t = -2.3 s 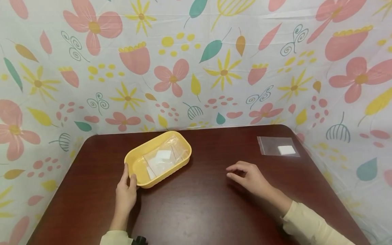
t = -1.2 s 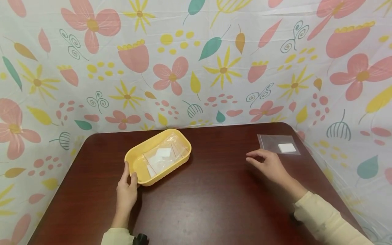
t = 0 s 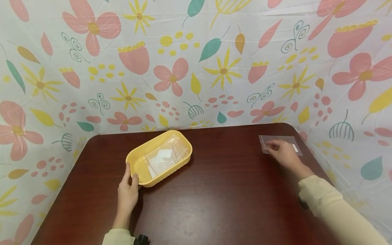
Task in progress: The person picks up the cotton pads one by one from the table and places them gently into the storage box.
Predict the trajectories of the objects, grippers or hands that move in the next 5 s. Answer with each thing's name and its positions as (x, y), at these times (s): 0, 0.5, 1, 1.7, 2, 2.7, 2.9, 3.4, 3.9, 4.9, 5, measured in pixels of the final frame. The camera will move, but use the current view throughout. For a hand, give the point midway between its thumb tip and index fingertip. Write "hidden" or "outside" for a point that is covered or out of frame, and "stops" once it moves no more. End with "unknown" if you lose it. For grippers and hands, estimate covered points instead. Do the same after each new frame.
clear zip bag with white cotton pad: (281, 142) (281, 142) (281, 142) (281, 142) (282, 143) (283, 146) (283, 146) (282, 144) (279, 143) (261, 133) (259, 136)
right hand: (272, 146) (271, 149) (271, 151) (273, 152) (271, 150) (271, 151) (271, 151) (271, 151) (273, 151) (271, 140) (270, 138)

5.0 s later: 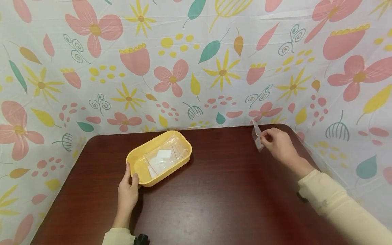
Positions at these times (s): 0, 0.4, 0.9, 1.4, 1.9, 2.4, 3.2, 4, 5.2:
clear zip bag with white cotton pad: (257, 135) (255, 133) (254, 127) (254, 127) (249, 129) (234, 131) (198, 134) (171, 136) (162, 141)
right hand: (268, 138) (266, 133) (267, 127) (268, 127) (264, 128) (247, 130) (209, 135) (185, 139) (176, 148)

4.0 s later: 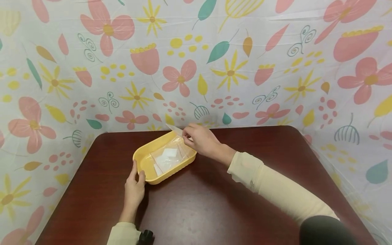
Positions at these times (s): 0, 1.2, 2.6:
clear zip bag with white cotton pad: (178, 135) (169, 139) (172, 149)
right hand: (192, 138) (182, 147) (174, 161)

